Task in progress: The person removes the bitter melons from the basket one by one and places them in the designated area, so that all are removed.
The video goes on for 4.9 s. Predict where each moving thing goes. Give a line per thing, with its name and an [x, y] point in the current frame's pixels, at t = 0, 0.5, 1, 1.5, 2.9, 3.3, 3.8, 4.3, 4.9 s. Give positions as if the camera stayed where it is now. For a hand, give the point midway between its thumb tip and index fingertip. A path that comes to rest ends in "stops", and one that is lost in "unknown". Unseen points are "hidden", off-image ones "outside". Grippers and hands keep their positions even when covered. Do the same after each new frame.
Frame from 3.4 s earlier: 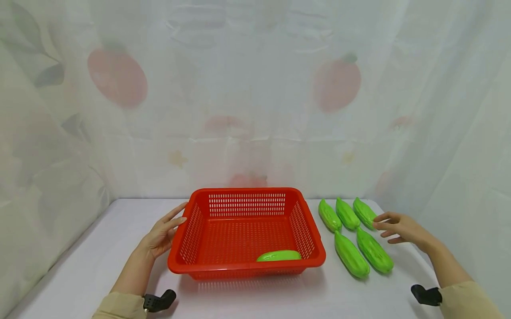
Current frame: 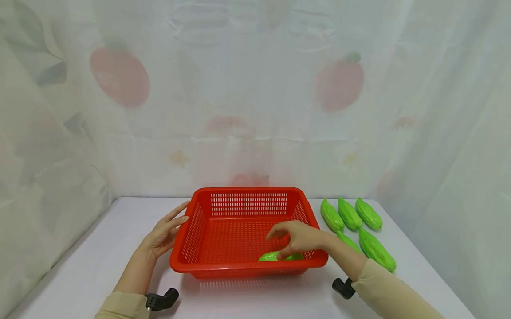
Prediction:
green bitter melon: [281, 257] [281, 257] [279, 257] [272, 255] [272, 230] [273, 223] [278, 217] [293, 208] [321, 201]
right hand: [266, 251] [270, 255] [271, 258] [268, 256] [266, 225] [268, 217] [275, 211] [291, 202] [320, 195]

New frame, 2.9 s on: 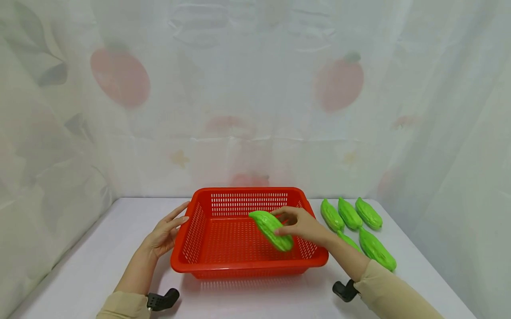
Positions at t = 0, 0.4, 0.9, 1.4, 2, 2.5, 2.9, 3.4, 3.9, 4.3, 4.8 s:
green bitter melon: [272, 230] [273, 223] [278, 217] [293, 208] [321, 201] [346, 203] [354, 209] [374, 217] [388, 227] [393, 237] [396, 247]
right hand: [266, 225] [268, 217] [275, 211] [291, 202] [320, 195] [345, 196] [355, 203] [375, 211] [386, 222] [392, 231] [393, 239]

